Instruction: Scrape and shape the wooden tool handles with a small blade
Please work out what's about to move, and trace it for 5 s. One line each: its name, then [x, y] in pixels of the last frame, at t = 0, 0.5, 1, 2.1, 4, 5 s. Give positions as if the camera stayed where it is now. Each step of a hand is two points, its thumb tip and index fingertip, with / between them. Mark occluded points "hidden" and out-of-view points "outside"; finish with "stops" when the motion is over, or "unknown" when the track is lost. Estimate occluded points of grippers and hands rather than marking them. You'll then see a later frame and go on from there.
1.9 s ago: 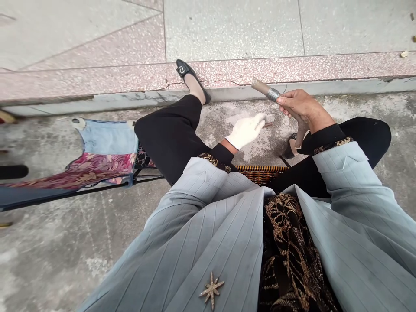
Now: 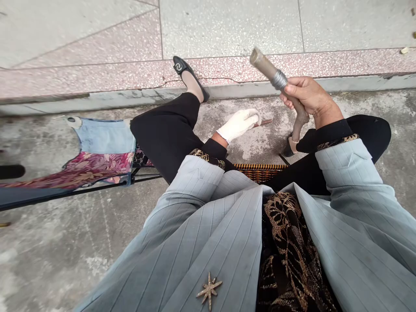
wooden handle with wire wrapping: [286, 88] [277, 113] [275, 107] [281, 90] [281, 103] [274, 134]
left hand: [258, 118]/[258, 125] [258, 124]/[257, 128] [256, 117]/[257, 123] [257, 113]/[257, 119] [257, 111]/[258, 119] [261, 126]/[260, 128]
right hand: [280, 89]/[282, 96] [271, 117]/[277, 116] [269, 114]/[273, 116] [276, 88]/[278, 98] [281, 108]/[274, 109] [276, 141]/[274, 141]

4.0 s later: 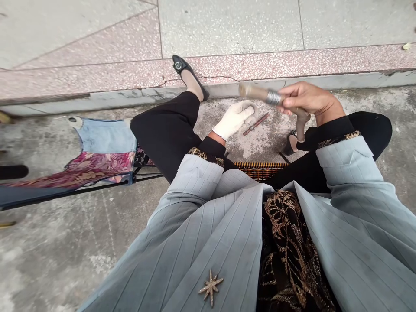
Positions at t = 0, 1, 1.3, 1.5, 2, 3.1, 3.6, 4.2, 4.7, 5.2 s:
wooden handle with wire wrapping: [281, 101] [274, 132] [281, 92] [282, 92] [275, 134] [273, 134] [276, 105] [275, 131] [279, 89] [273, 126]
thin reddish-brown blade: [255, 124] [262, 119] [262, 125] [257, 132] hidden [248, 120] [247, 121] [242, 135] [245, 134] [242, 136]
left hand: [256, 109]/[258, 117] [260, 124]/[260, 126] [262, 118]/[262, 124] [263, 122]/[263, 128] [257, 123]/[259, 126] [259, 126]/[262, 128] [261, 127]/[261, 132] [254, 121]/[256, 121] [260, 117]/[263, 122] [253, 115]/[256, 114]
right hand: [281, 106]/[273, 107] [275, 139]/[274, 139] [279, 94]/[280, 99] [274, 90]/[275, 96] [279, 141]/[277, 140] [276, 140]/[275, 140] [270, 109]/[275, 110] [275, 138]/[279, 137] [273, 92]/[276, 97] [276, 129]/[274, 129]

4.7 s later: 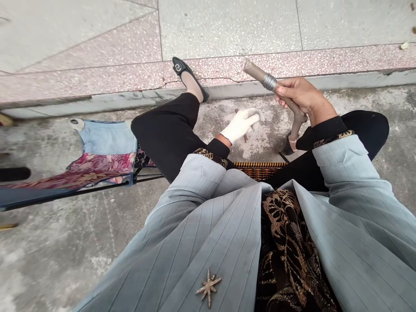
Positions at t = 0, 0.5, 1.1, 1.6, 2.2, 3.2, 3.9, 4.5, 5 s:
wooden handle with wire wrapping: [278, 88] [273, 125] [276, 90] [274, 120] [273, 101] [270, 126] [274, 114] [270, 127] [274, 109]
thin reddish-brown blade: [244, 133] [241, 136] [242, 134] [240, 137] [239, 137] [239, 138] [239, 142] stops
left hand: [259, 117]/[262, 122] [252, 115]/[255, 114] [254, 115]/[259, 120] [252, 116]/[255, 115] [254, 117]/[256, 121] [254, 120]/[256, 123] [256, 122]/[259, 121] [251, 120]/[253, 122] [259, 124]/[259, 129]
right hand: [272, 91]/[275, 96] [275, 128]/[273, 128] [270, 93]/[267, 93] [275, 124]/[273, 123] [271, 108]/[266, 105] [273, 132]/[266, 129] [277, 118]/[276, 117] [272, 132]/[263, 128] [270, 115]/[272, 111]

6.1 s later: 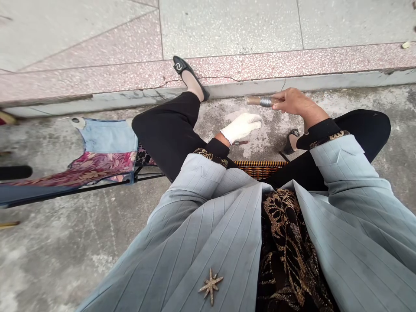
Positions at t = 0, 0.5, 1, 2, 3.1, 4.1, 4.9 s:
wooden handle with wire wrapping: [273, 103] [275, 114] [273, 102] [276, 99] [276, 97] [279, 85] [274, 128]
right hand: [266, 109]/[269, 103] [277, 120]/[266, 115] [267, 107]/[266, 101] [268, 103]/[268, 99] [265, 96]/[269, 100] [273, 90]/[273, 94] [276, 133]/[274, 132]

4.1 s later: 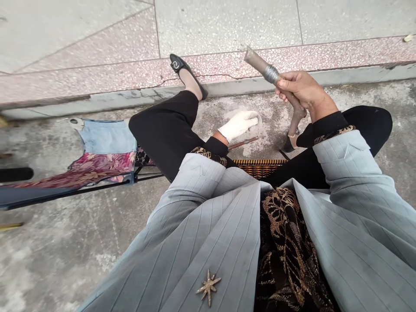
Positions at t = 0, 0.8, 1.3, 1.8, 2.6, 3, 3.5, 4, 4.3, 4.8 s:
wooden handle with wire wrapping: [278, 82] [273, 126] [271, 90] [269, 109] [273, 79] [270, 112] [273, 98] [273, 94] [271, 124] [285, 70]
left hand: [257, 121]/[258, 126] [254, 121]/[257, 122] [257, 119]/[258, 123] [254, 117]/[255, 119] [257, 110]/[259, 114] [255, 116]/[256, 116] [256, 113]/[257, 117] [257, 119]/[257, 124] [254, 118]/[256, 120] [263, 114]/[258, 121]
right hand: [272, 87]/[271, 92] [275, 131]/[273, 130] [263, 94]/[267, 97] [272, 114]/[272, 114] [265, 86]/[265, 87] [271, 115]/[271, 115] [272, 106]/[266, 106] [272, 101]/[272, 98] [271, 131]/[272, 129] [277, 74]/[279, 79]

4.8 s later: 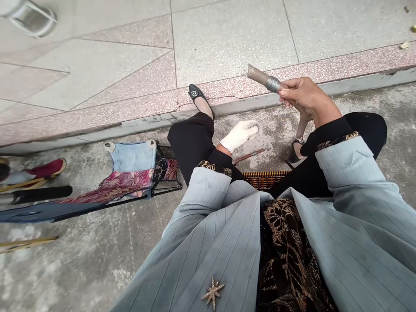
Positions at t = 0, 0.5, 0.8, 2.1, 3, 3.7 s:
wooden handle with wire wrapping: [280, 88] [275, 121] [274, 137] [270, 135] [272, 140] [271, 119]
left hand: [264, 128]/[260, 134] [260, 133]/[260, 137] [255, 129]/[256, 130] [251, 129]/[253, 130] [260, 135]/[259, 135] unknown
right hand: [273, 93]/[276, 96] [276, 125]/[278, 124] [276, 141]/[275, 141] [273, 142]/[267, 141] [275, 146]/[271, 146] [271, 123]/[272, 122]

